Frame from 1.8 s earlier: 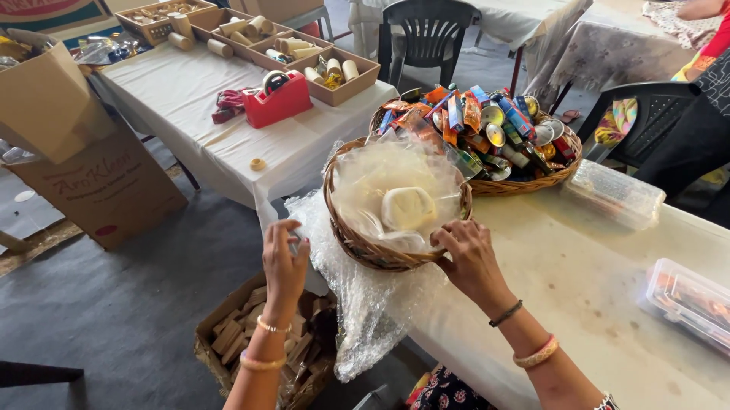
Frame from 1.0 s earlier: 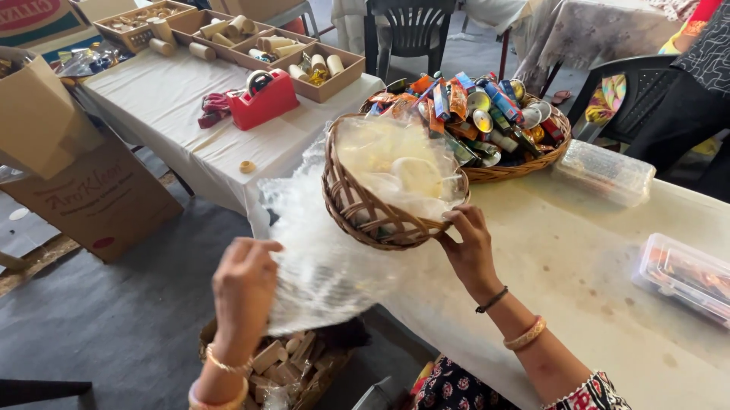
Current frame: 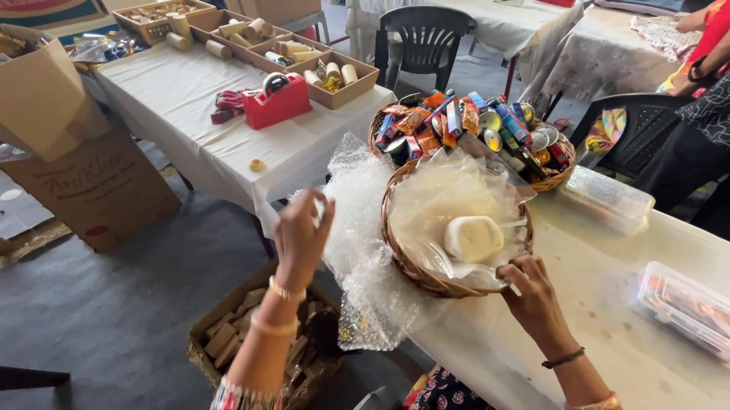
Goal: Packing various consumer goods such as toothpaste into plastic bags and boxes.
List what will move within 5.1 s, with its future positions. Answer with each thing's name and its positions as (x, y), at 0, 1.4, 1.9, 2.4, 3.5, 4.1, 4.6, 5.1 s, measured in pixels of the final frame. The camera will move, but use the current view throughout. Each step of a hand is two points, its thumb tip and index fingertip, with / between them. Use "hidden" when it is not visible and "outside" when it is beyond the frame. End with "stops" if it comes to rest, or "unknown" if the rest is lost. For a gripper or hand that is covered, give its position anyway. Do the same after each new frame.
wicker basket with plastic bags and white stone: (457, 225) (452, 229) (452, 229) (452, 229) (428, 168) (355, 206) (340, 201) (340, 201)
pile of bubble wrap sheets: (363, 256) (363, 256) (363, 256) (363, 256) (365, 277) (353, 308) (374, 271) (374, 271)
single bubble wrap sheet: hidden (363, 70) (629, 335) (659, 334) (652, 337) (652, 337) (652, 337) (684, 339)
left hand: (338, 204)/(329, 204) (331, 22)/(333, 20) outside/(654, 378) (305, 196)/(262, 171) (330, 218)/(314, 206) (269, 224)/(273, 221) (475, 224)/(470, 203) (656, 268)/(663, 239)
right hand: (503, 286)/(501, 272) (483, 320)/(491, 269) (711, 307)/outside (688, 273)/outside (460, 251)/(473, 239) (422, 258)/(427, 220) (663, 279)/(687, 274) outside

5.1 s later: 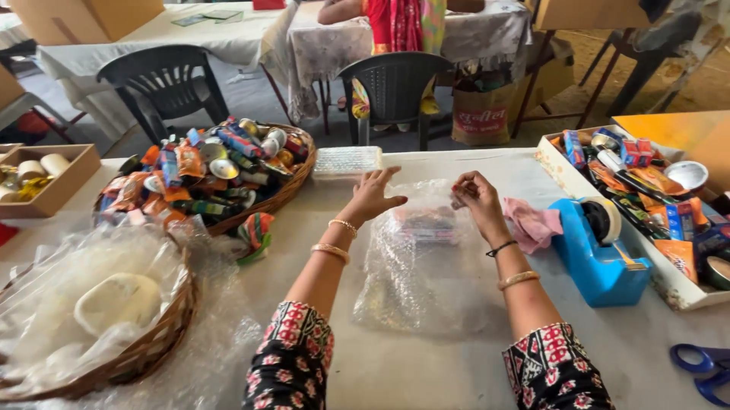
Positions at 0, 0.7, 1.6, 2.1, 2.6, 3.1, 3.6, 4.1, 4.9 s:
single bubble wrap sheet: (420, 260) (410, 226) (421, 228) (412, 220) (422, 219) (421, 219) (427, 219) (425, 218) (416, 241)
clear plastic box of toiletries: (422, 228) (422, 228) (422, 228) (422, 228) (422, 228) (422, 228) (422, 228) (422, 228) (496, 218)
left hand: (406, 198)/(401, 171) (344, 164)/(341, 178) (386, 170)/(378, 166) (374, 143)/(361, 153) (382, 149)/(374, 147) (383, 150)/(381, 146) (382, 164)/(381, 164) (377, 163)/(375, 168) (444, 255)/(436, 219)
right hand: (453, 186)/(456, 187) (480, 194)/(495, 190) (457, 179)/(457, 175) (456, 175)/(456, 163) (486, 151)/(490, 158) (486, 153)/(495, 171) (497, 152)/(498, 163) (466, 181)/(468, 158) (485, 206)/(512, 194)

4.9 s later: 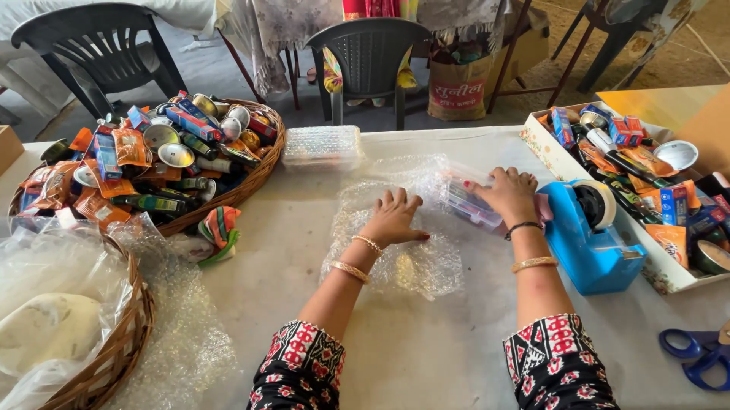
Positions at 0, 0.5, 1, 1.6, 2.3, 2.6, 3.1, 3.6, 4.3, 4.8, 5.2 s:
clear plastic box of toiletries: (477, 202) (501, 163) (392, 182) (407, 208) (403, 209) stops
left hand: (427, 240)/(418, 203) (430, 207)/(410, 188) (353, 159)/(361, 170) (384, 193)/(381, 176) (382, 190)/(386, 178) (388, 189)/(387, 179) (371, 174)/(365, 174) (361, 181)/(354, 169) (378, 179)/(381, 166) (395, 233)/(400, 196) (395, 232)/(399, 204)
right hand: (466, 189)/(492, 176) (509, 149)/(537, 137) (403, 201)/(408, 170) (426, 195)/(439, 177) (432, 184)/(439, 185) (428, 187)/(435, 184) (440, 171)/(430, 174) (432, 181)/(432, 171) (439, 205)/(434, 200) (433, 225)/(427, 199) (423, 230)/(407, 195)

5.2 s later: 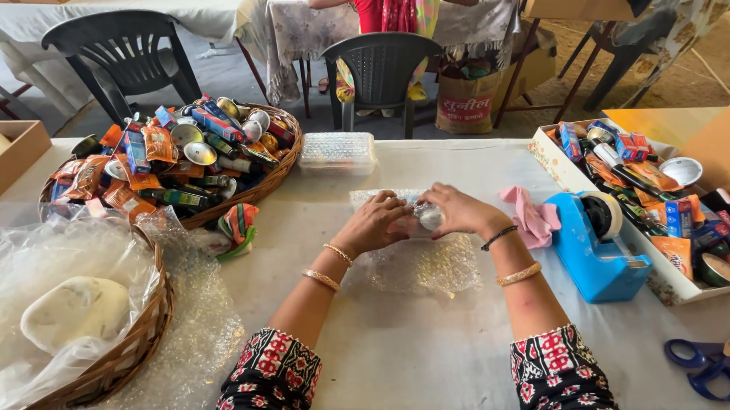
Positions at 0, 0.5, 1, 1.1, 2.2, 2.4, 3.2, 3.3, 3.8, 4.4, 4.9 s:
single bubble wrap sheet: (415, 239) (416, 239) (417, 238) (417, 238) (415, 214) stops
left hand: (406, 239)/(411, 211) (411, 238)/(412, 214) (411, 239)/(414, 211) (411, 238)/(411, 211) (405, 203)/(402, 200) (408, 206)/(402, 198) (401, 205)/(395, 201) (401, 205)/(394, 202) (400, 202)/(396, 202) (389, 200)/(388, 194) (376, 203)/(374, 196)
right hand: (434, 238)/(419, 203) (439, 233)/(427, 211) (437, 233)/(425, 212) (436, 233)/(425, 212) (427, 216)/(430, 206) (427, 207)/(436, 199) (431, 201)/(436, 199) (434, 200)/(438, 200) (438, 198)/(443, 197) (435, 204)/(449, 204) (435, 205)/(451, 205)

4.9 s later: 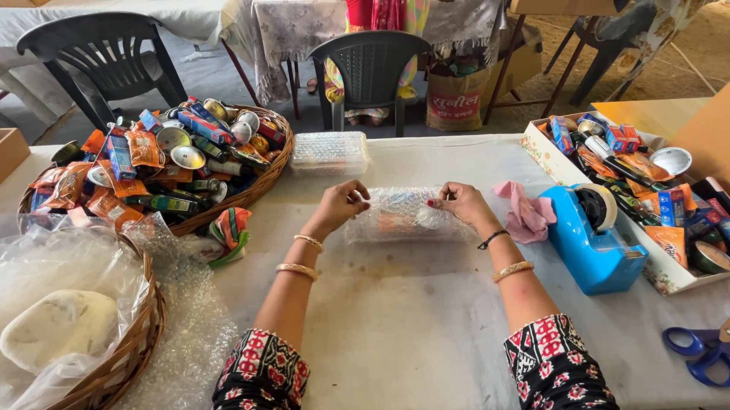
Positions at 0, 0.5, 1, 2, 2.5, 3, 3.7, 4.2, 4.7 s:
left hand: (368, 204)/(365, 197) (354, 203)/(360, 194) (357, 205)/(358, 196) (408, 218)/(404, 214) stops
right hand: (427, 203)/(443, 203) (426, 204)/(441, 204) (426, 205)/(441, 204) (452, 203)/(448, 205) (452, 200)/(452, 208) (415, 204)/(412, 199) (414, 207)/(416, 201) (416, 206)/(428, 201) (558, 193)/(561, 191)

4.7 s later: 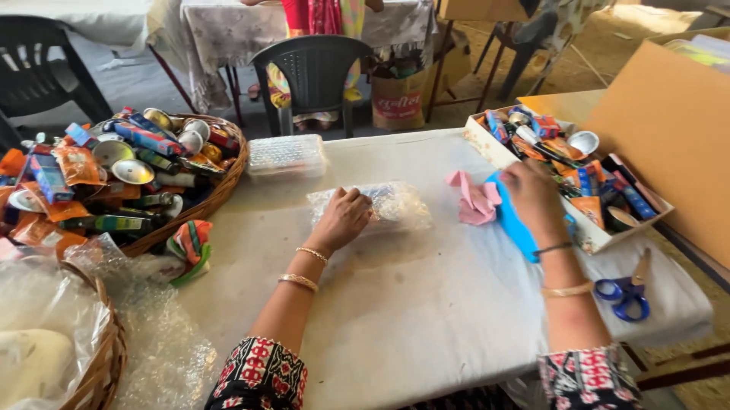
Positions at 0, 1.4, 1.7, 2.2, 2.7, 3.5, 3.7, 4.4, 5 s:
strip of clear tape: hidden (564, 210) (559, 224) (560, 238) (387, 194) (379, 192) (379, 193) (384, 192) (386, 192)
right hand: (502, 177)/(504, 175) (571, 220)/(584, 206) (570, 232)/(576, 229) (560, 240)/(560, 242) (388, 197)/(394, 193) (380, 198)/(383, 185) (380, 199)/(383, 186) (378, 201)/(389, 185) (378, 201)/(390, 187)

